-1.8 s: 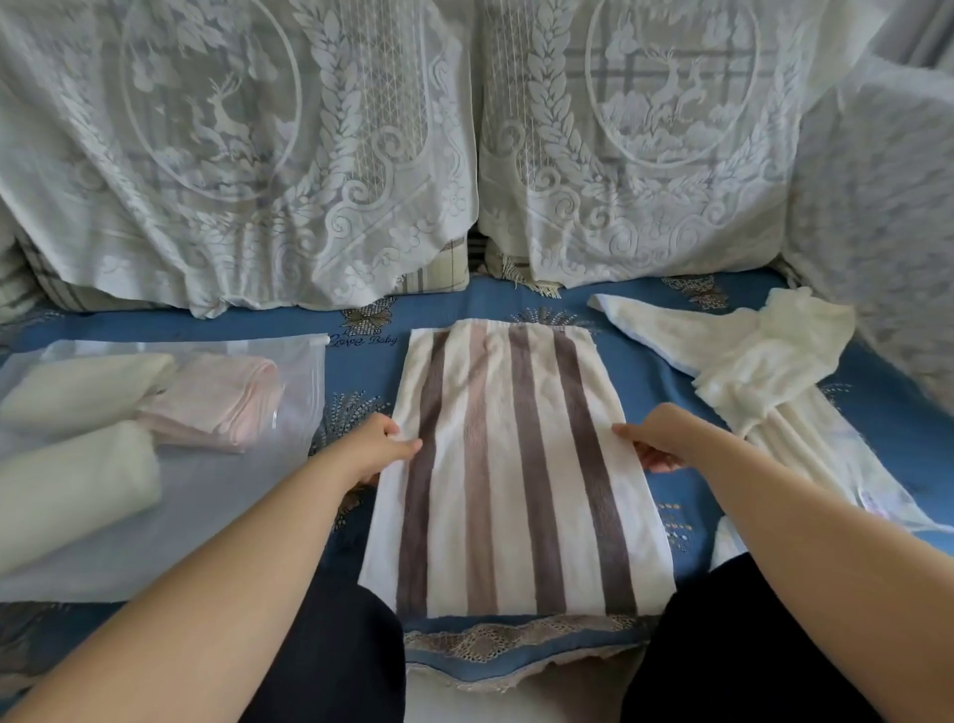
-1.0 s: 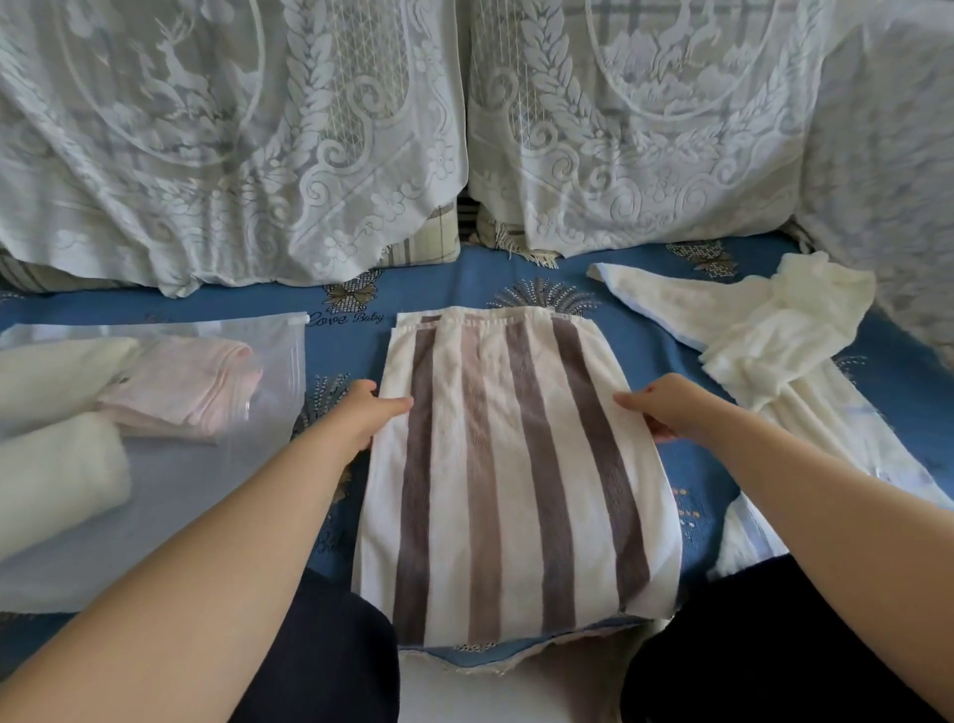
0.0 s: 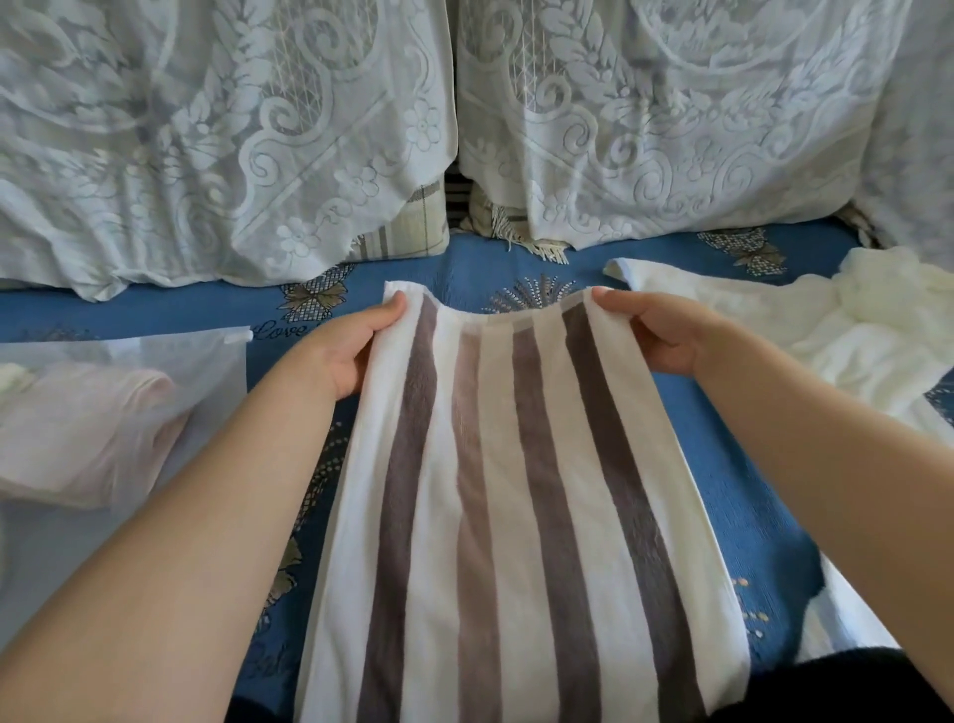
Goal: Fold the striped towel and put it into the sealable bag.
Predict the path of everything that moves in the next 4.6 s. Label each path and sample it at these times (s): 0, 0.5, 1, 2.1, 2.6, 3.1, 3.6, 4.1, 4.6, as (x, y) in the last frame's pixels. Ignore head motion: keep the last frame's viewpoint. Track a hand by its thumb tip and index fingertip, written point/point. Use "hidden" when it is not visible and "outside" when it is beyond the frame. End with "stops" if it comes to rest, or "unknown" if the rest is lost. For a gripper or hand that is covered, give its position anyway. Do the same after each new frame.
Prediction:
brown and white striped towel: (514, 499) (515, 488) (525, 602) (531, 244) (507, 536) (497, 493) (494, 498) (499, 503) (530, 588)
left hand: (412, 301)/(425, 321) (333, 248)/(341, 279) (128, 168)/(179, 186) (4, 156)/(38, 212) (318, 522)/(309, 542) (329, 480)/(320, 492) (325, 585)/(314, 579) (410, 697)/(449, 565) (340, 624)/(375, 644)
right hand: (592, 298)/(579, 318) (654, 273)/(645, 282) (853, 267)/(787, 278) outside (703, 539)/(720, 547) (645, 462)/(655, 477) (660, 554)/(683, 487) (634, 654)/(582, 555) (738, 596)/(720, 590)

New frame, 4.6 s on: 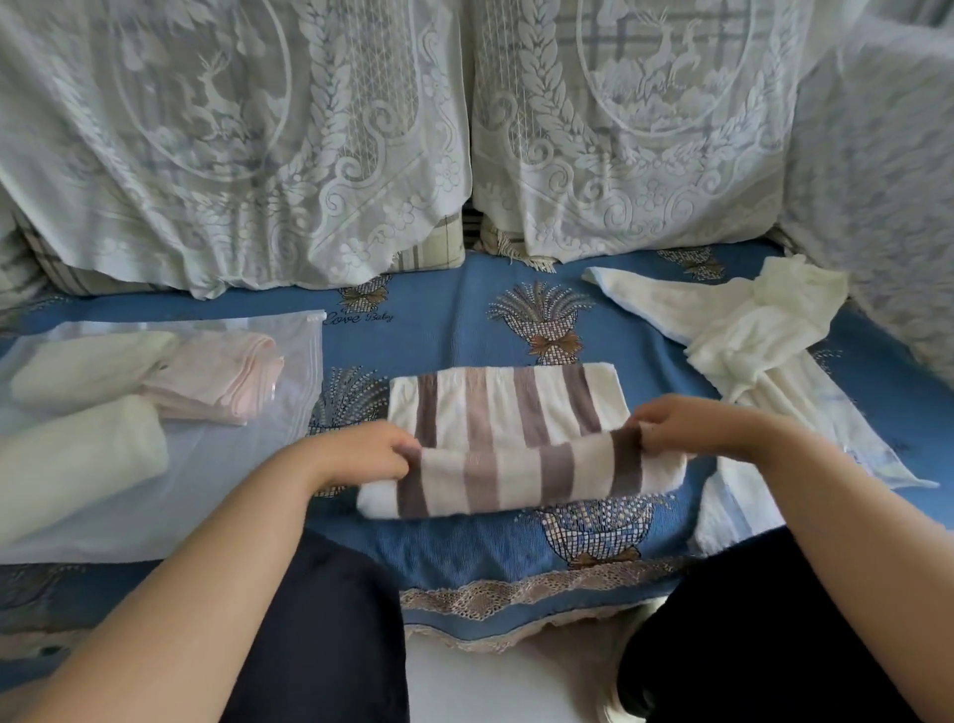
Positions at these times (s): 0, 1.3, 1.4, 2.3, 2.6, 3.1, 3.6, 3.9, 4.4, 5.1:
brown and white striped towel: (514, 444) (529, 397) (544, 391) (553, 392) (612, 373) (571, 379) (415, 441) (355, 454) (387, 388) (307, 420)
left hand: (398, 463)/(420, 474) (445, 380)/(427, 378) (461, 359)/(430, 344) (525, 350)/(536, 348) (625, 371)/(611, 346) (514, 310)/(561, 338) (412, 412)/(395, 368) (291, 413)/(281, 429) (229, 443)/(216, 405) (211, 436)/(210, 394)
right hand: (641, 446)/(636, 453) (457, 422)/(459, 383) (483, 370)/(488, 364) (549, 322)/(547, 345) (603, 348)/(615, 370) (599, 366)/(591, 370) (416, 417)/(406, 386) (377, 450)/(361, 434) (399, 408)/(396, 398) (285, 425)/(266, 423)

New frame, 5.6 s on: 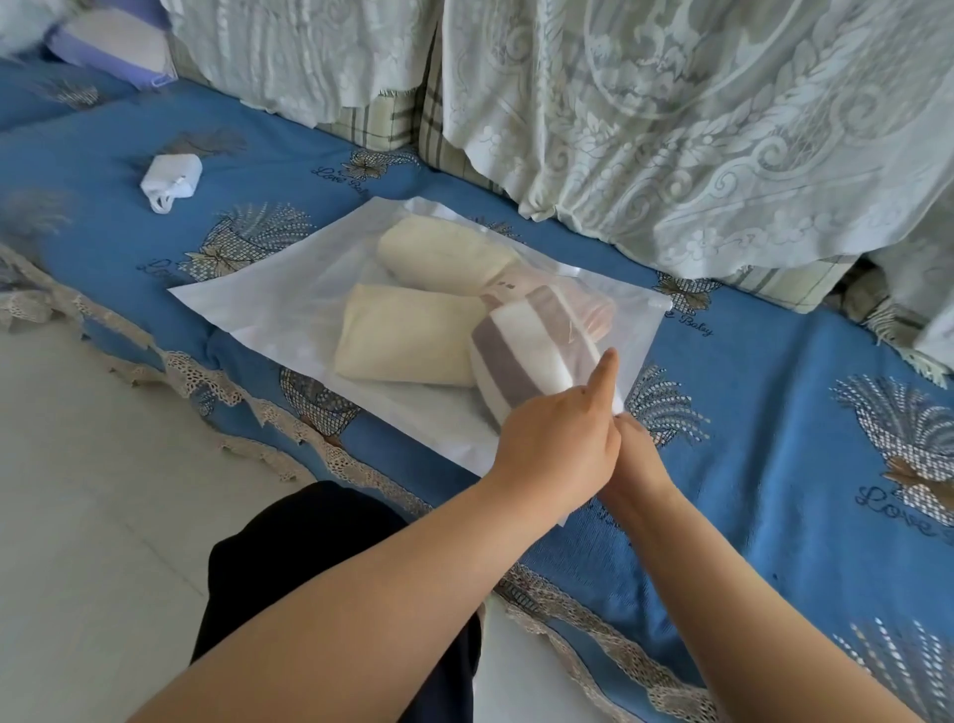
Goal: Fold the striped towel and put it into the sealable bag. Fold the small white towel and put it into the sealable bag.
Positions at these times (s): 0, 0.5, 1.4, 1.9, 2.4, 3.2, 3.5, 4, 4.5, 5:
brown and white striped towel: (534, 358) (542, 374) (469, 371) (478, 389) stops
translucent sealable bag: (440, 328) (429, 345) (418, 341) (444, 330) stops
left hand: (602, 399)/(609, 324) (504, 317)/(488, 288) (537, 421)/(544, 374) (825, 522)/(827, 491) outside outside outside outside outside outside
right hand: (576, 424)/(578, 420) (580, 396)/(562, 409) (659, 390)/(547, 415) (818, 521)/(801, 523) outside outside outside outside outside outside

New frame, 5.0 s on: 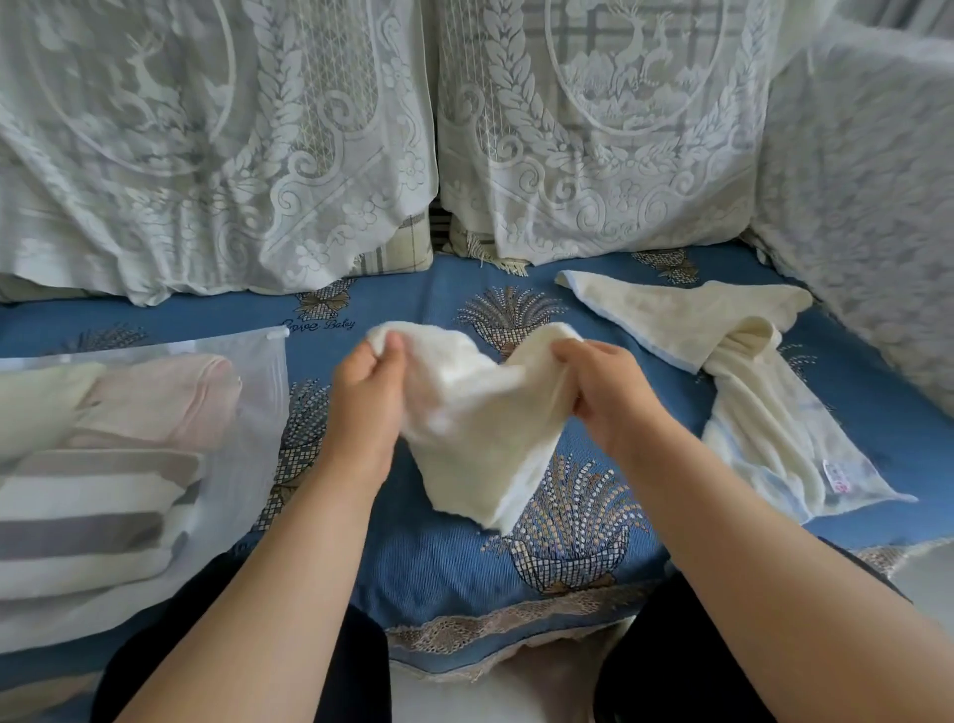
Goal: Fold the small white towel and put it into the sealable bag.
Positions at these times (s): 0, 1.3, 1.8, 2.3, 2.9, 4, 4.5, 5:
small white towel: (480, 420) (492, 442) (520, 434) (523, 469) (528, 463) (543, 471) (528, 444) (528, 448)
left hand: (400, 332)/(425, 342) (403, 505)/(396, 506) (406, 429)/(416, 431) (419, 418)/(411, 437) (418, 412)/(421, 352) (412, 500)/(416, 513) (437, 413)/(420, 392) (449, 438)/(392, 417)
right hand: (550, 351)/(545, 356) (625, 481)/(657, 486) (612, 395)/(621, 402) (595, 423)/(623, 457) (631, 412)/(605, 385) (646, 488)/(641, 505) (619, 420)/(632, 426) (493, 458)/(510, 410)

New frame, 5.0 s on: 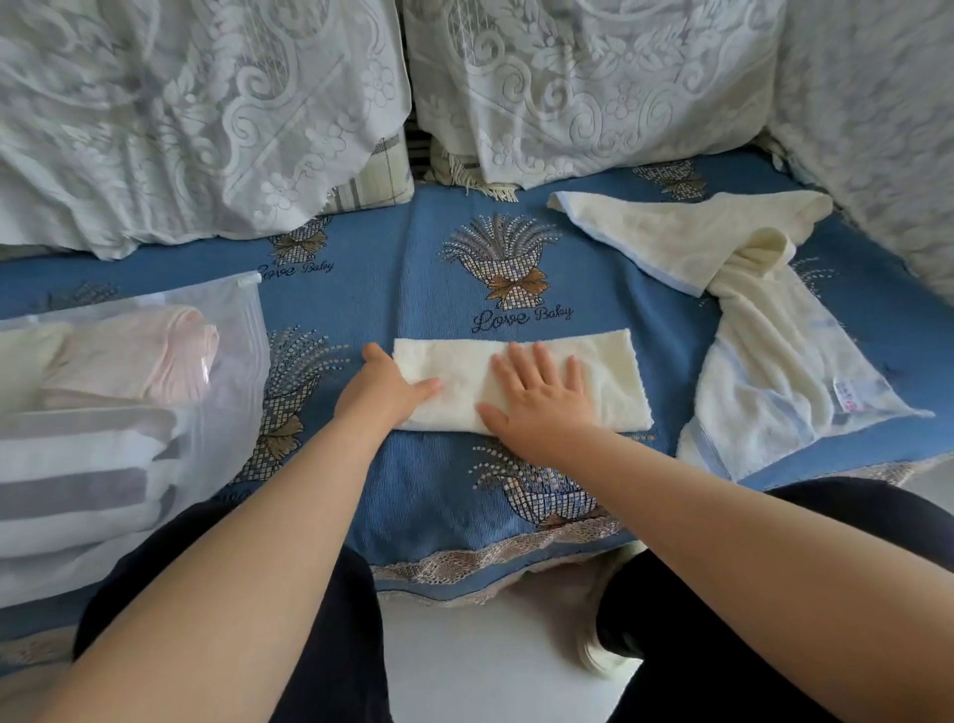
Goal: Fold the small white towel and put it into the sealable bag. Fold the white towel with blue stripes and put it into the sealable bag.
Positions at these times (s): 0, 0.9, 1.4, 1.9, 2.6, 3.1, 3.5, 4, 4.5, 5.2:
small white towel: (514, 383) (557, 382) (603, 375) (446, 338) (231, 351) (197, 329) (171, 352) stops
white towel with blue stripes: (760, 306) (760, 306) (760, 306) (760, 306) (760, 306) (760, 306) (760, 306) (760, 306) (759, 296) (567, 396)
translucent sealable bag: (107, 417) (107, 417) (107, 417) (107, 417) outside outside outside (117, 411) stops
left hand: (436, 379)/(376, 361) (507, 385)/(455, 343) (540, 371)/(541, 349) (424, 325)/(425, 317) (129, 351)/(117, 319) (122, 359)/(136, 318) (169, 337)/(165, 311) (450, 340)/(477, 327) (502, 358)/(531, 346) (504, 381)/(498, 366)
right hand: (482, 396)/(500, 346) (532, 372)/(522, 349) (609, 349)/(630, 365) (438, 317)/(438, 323) (244, 340)/(256, 333) (222, 379)/(200, 370) (260, 379)/(255, 362) (576, 348)/(575, 329) (712, 333)/(726, 334) (508, 371)/(540, 386)

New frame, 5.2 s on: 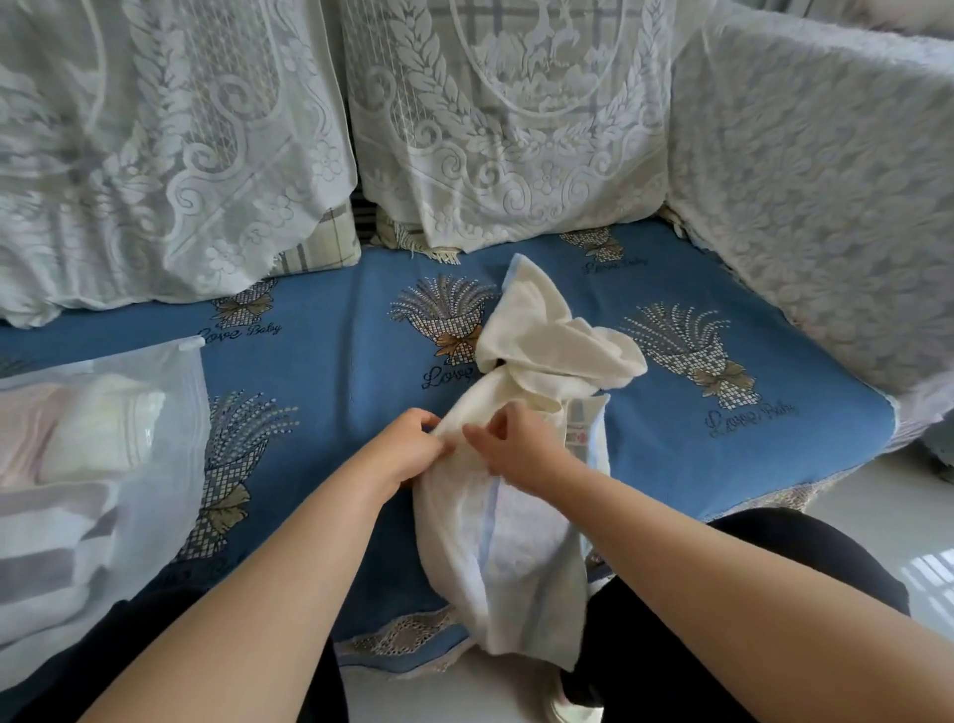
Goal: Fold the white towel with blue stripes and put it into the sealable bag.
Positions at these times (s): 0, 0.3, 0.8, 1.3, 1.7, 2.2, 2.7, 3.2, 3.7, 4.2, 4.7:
white towel with blue stripes: (514, 447) (503, 454) (495, 451) (455, 447) (441, 456) (414, 410) (247, 355) (419, 398) (415, 451) (458, 486) (487, 515)
left hand: (455, 436)/(449, 421) (433, 422)/(428, 401) (423, 375)/(424, 399) (322, 389)/(321, 393) (240, 349)/(270, 381) (77, 180)/(126, 229) unknown
right hand: (459, 426)/(489, 438) (528, 413)/(562, 403) (484, 368)/(484, 363) (485, 384)/(527, 363) (520, 357)/(526, 374) (658, 47)/(658, 38) outside (476, 181)/(530, 109) (509, 424)/(535, 429) (587, 436)/(589, 386) (645, 420)/(663, 417)

